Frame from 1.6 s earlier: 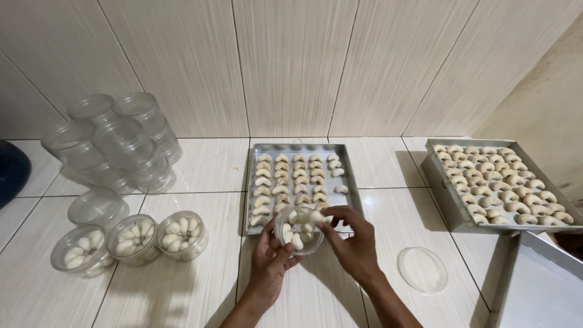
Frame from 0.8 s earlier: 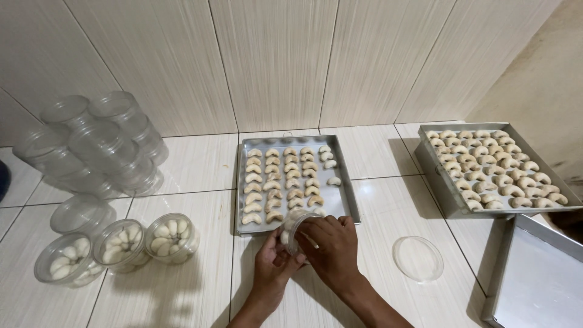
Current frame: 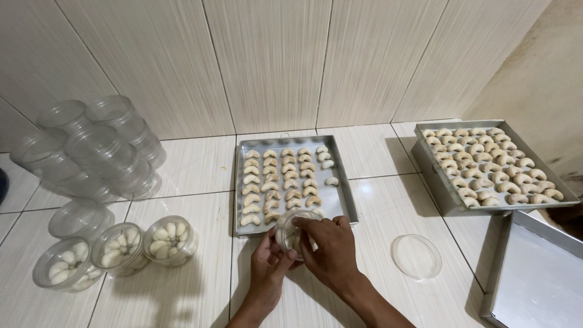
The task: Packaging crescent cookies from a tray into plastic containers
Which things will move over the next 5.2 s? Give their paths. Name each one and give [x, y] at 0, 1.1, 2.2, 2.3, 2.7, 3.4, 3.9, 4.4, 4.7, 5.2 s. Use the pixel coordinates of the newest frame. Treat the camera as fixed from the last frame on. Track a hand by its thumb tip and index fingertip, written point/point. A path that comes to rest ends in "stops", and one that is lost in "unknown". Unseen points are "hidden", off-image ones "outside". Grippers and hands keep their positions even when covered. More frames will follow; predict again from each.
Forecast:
clear round plastic container: [297, 233] [295, 233] [296, 241] [296, 241] [304, 249] [311, 263] [308, 258] [299, 255] stops
left hand: [295, 251]/[286, 226] [286, 248]/[279, 226] [303, 269]/[287, 217] [303, 268]/[286, 217] [306, 276]/[297, 225] [310, 289]/[309, 238] [307, 284]/[304, 231] [298, 276]/[295, 227] stops
right hand: [302, 236]/[294, 222] [318, 210]/[321, 189] [319, 208]/[318, 192] [320, 208]/[318, 192] [344, 198]/[343, 185] [337, 205]/[331, 195] [323, 209]/[323, 198] [336, 208]/[332, 192] [321, 206]/[321, 201] [313, 217]/[316, 208]

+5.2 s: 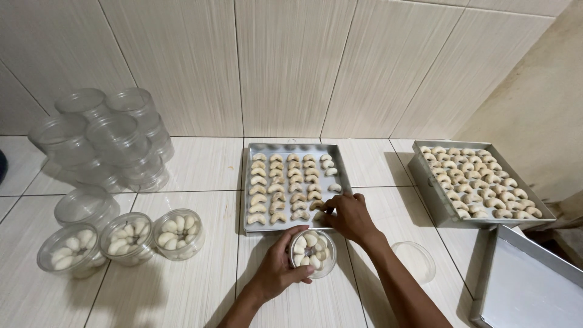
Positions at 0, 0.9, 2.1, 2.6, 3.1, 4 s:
clear round plastic container: [312, 253] [307, 246] [306, 241] [308, 242] [307, 241] [300, 239]
pale crescent cookie: [321, 217] [336, 197] hidden hidden hidden hidden
left hand: [311, 272]/[308, 228] [287, 235]/[300, 219] [295, 237]/[296, 217] [296, 237]/[298, 218] [294, 236]/[297, 218] [278, 231]/[287, 220]
right hand: [320, 220]/[323, 212] [341, 202]/[334, 194] [308, 242]/[307, 230] [309, 243]/[303, 234] [313, 243]/[305, 233] [342, 220]/[343, 188]

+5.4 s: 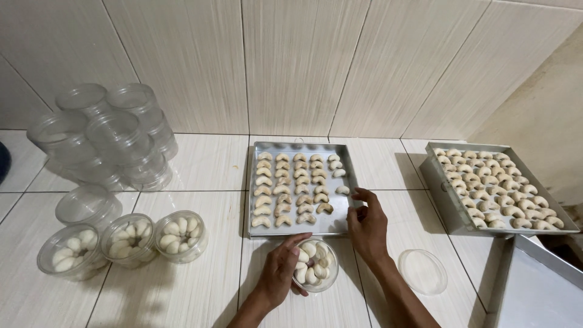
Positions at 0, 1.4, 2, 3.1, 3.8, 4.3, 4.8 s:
clear round plastic container: [314, 265] [314, 260] [311, 261] [306, 253] [307, 248] [307, 252] [309, 254]
pale crescent cookie: [336, 165] [334, 160] [339, 183] [334, 210] [320, 228] hidden hidden
left hand: [298, 248]/[311, 235] [296, 243]/[310, 233] [293, 244]/[308, 233] [289, 243]/[296, 230] [290, 243]/[290, 224] [295, 246]/[296, 227] [298, 247]/[298, 228]
right hand: [352, 212]/[356, 190] [332, 158]/[339, 151] [351, 180]/[338, 176] [336, 219]/[333, 208] [325, 239]/[322, 225] [311, 251]/[309, 238] [315, 253]/[309, 239]

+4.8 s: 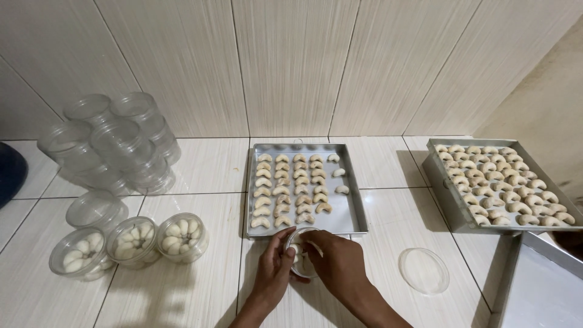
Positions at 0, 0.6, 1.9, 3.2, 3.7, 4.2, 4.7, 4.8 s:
clear round plastic container: [305, 252] [303, 250] [301, 249] [299, 240] [307, 246] [307, 245] [307, 258] [307, 260]
left hand: [293, 245]/[295, 227] [290, 243]/[294, 226] [286, 244]/[291, 225] [278, 240]/[282, 218] [304, 256]/[298, 224] [296, 250]/[295, 224] [286, 243]/[301, 233] [289, 245]/[303, 235]
right hand: [310, 251]/[304, 238] [313, 250]/[303, 235] [309, 252]/[301, 235] [334, 212]/[331, 194] [340, 212]/[338, 193] [331, 212]/[338, 194] [357, 208]/[358, 192] [356, 208]/[356, 192]

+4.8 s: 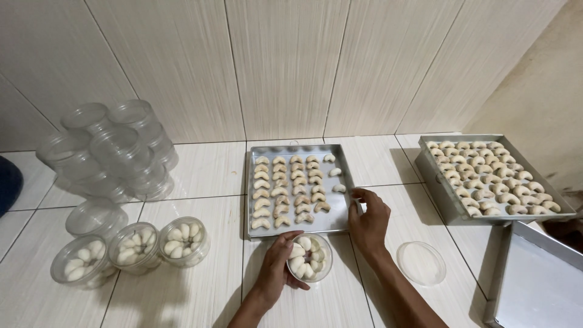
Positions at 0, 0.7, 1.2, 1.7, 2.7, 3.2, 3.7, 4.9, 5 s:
pale crescent cookie: [330, 158] [330, 158] [330, 158] [330, 156] [341, 209] [337, 210] [335, 213] hidden hidden
left hand: [291, 244]/[303, 233] [295, 245]/[309, 239] [297, 246]/[309, 237] [296, 247]/[309, 237] [279, 238]/[296, 229] [279, 237]/[296, 226] [279, 238]/[296, 228] [302, 245]/[303, 227] [303, 245]/[304, 227]
right hand: [354, 205]/[354, 190] [342, 177]/[340, 163] [328, 157]/[326, 149] [332, 160]/[328, 156] [342, 216]/[339, 206] [340, 218]/[338, 209] [337, 219]/[330, 210] [319, 247]/[317, 232] [320, 246]/[316, 232]

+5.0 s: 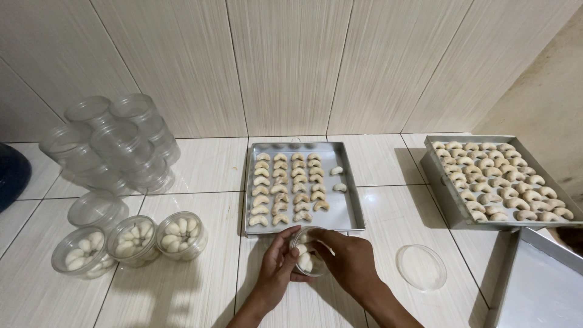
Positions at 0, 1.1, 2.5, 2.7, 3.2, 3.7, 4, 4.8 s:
clear round plastic container: [311, 251] [310, 251] [308, 248] [306, 246] [302, 240] [304, 242] [306, 249] [310, 276]
left hand: [297, 246]/[300, 227] [298, 247]/[300, 227] [294, 245]/[296, 225] [291, 243]/[294, 223] [280, 238]/[287, 222] [283, 243]/[287, 224] [294, 251]/[298, 223] [296, 260]/[312, 248]
right hand: [315, 247]/[311, 233] [313, 250]/[307, 238] [314, 247]/[308, 235] [316, 246]/[309, 233] [338, 219]/[337, 202] [324, 230]/[321, 206] [320, 232]/[322, 205] [351, 210]/[356, 193]

